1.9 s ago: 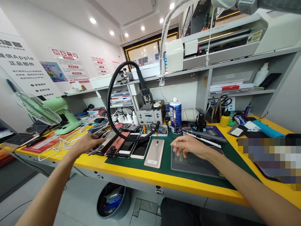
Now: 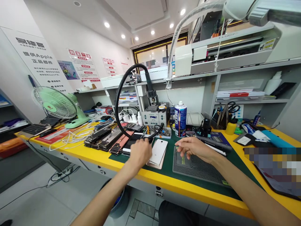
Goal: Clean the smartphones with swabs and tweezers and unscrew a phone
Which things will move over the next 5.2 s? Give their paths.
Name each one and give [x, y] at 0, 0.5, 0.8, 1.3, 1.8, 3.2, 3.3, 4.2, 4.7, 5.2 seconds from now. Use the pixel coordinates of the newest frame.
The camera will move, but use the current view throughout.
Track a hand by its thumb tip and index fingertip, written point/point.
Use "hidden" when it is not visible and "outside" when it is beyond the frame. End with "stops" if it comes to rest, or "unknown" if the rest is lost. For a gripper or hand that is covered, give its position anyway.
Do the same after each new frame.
gold smartphone with black screen: [129, 145] [131, 147] [131, 146] [120, 156] [179, 147] [202, 136] [201, 137] [208, 137] [209, 137] [202, 133]
left hand: [150, 144]/[147, 144] [137, 146]/[131, 140] [134, 145]/[127, 139] [122, 163]/[111, 155] [168, 147]/[185, 151] [194, 141]/[209, 139] [193, 141]/[209, 139] [197, 132]/[214, 145] [209, 141]/[216, 134] [201, 137]/[207, 130]
right hand: [177, 143]/[175, 147] [177, 143]/[175, 146] [177, 143]/[175, 146] [177, 143]/[175, 147] [193, 133]/[185, 136] unknown

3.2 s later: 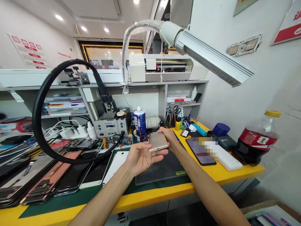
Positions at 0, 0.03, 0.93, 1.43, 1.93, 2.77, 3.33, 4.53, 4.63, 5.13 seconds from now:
gold smartphone with black screen: [158, 141] [158, 141] [162, 141] [163, 140] [158, 137] [146, 153] [144, 149] stops
metal tweezers with perforated handle: hidden hidden hidden hidden hidden hidden hidden [154, 140] [153, 140] [159, 133]
left hand: [152, 147]/[164, 141] [152, 147]/[164, 141] [154, 138]/[168, 146] [163, 144]/[168, 136] [158, 142]/[161, 134] [148, 152]/[151, 146] [146, 146]/[149, 142] stops

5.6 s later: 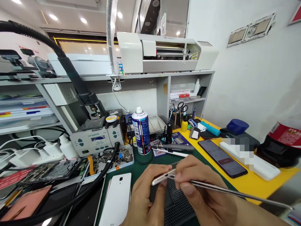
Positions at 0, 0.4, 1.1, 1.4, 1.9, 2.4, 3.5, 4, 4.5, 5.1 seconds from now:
metal tweezers with perforated handle: [226, 191] [225, 200] [222, 203] [210, 210] [217, 204] [214, 206] [204, 208] [202, 209] [204, 205] [206, 206]
left hand: [165, 181]/[170, 172] [166, 184]/[172, 175] [166, 187]/[171, 178] [165, 187]/[171, 177] [165, 188]/[171, 177] [164, 188]/[170, 177] [164, 183]/[168, 175] stops
right hand: [184, 189]/[177, 184] [179, 193]/[175, 189] [177, 196]/[173, 196] [180, 200]/[173, 197] [178, 198]/[174, 197] [183, 202]/[175, 197] [175, 196]/[169, 193] [173, 193]/[170, 193] [177, 190]/[169, 194] [179, 192]/[171, 192]

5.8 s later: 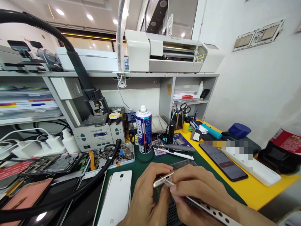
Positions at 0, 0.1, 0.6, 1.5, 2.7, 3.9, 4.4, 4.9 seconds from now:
gold smartphone with black screen: [163, 182] [163, 182] [163, 182] [163, 183] [163, 184] [163, 187] stops
metal tweezers with perforated handle: [207, 208] [208, 207] [207, 208] [207, 210] [208, 211] [211, 188] [212, 186] [209, 181]
left hand: [167, 183]/[173, 175] [167, 183]/[172, 174] [167, 183]/[171, 175] [167, 184]/[172, 175] [168, 185]/[173, 176] [170, 186]/[175, 179] [171, 187]/[175, 179] [173, 189]/[176, 182]
right hand: [180, 191]/[176, 195] [180, 191]/[176, 194] [179, 191]/[175, 193] [181, 193]/[175, 195] [179, 195]/[175, 197] [178, 189]/[175, 193] [178, 189]/[174, 189] [178, 191]/[172, 185]

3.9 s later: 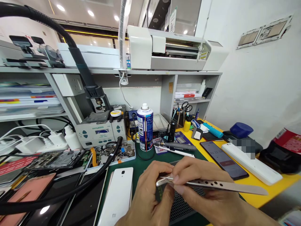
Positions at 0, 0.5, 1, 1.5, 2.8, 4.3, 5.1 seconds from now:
gold smartphone with black screen: [164, 183] [164, 184] [165, 185] [167, 188] [168, 189] [169, 189] [169, 183]
metal tweezers with perforated handle: [214, 185] [215, 184] [212, 179] [198, 169] [204, 170] [205, 168] [211, 162]
left hand: [172, 182]/[177, 176] [172, 184]/[176, 176] [174, 185]/[178, 179] [177, 187]/[182, 177] [177, 187]/[181, 181] [176, 187]/[181, 181] [172, 182]/[177, 177]
right hand: [180, 186]/[178, 189] [180, 186]/[176, 186] [180, 187]/[174, 181] [181, 180]/[175, 176] [182, 182]/[178, 180] [185, 178]/[182, 178] [190, 171]/[187, 172]

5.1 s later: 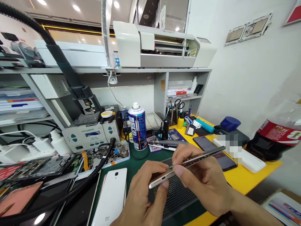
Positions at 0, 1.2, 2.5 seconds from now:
metal tweezers with perforated handle: [198, 158] [202, 159] [220, 194]
right hand: [179, 167]/[176, 169] [179, 169]/[177, 169] [178, 181]/[177, 182]

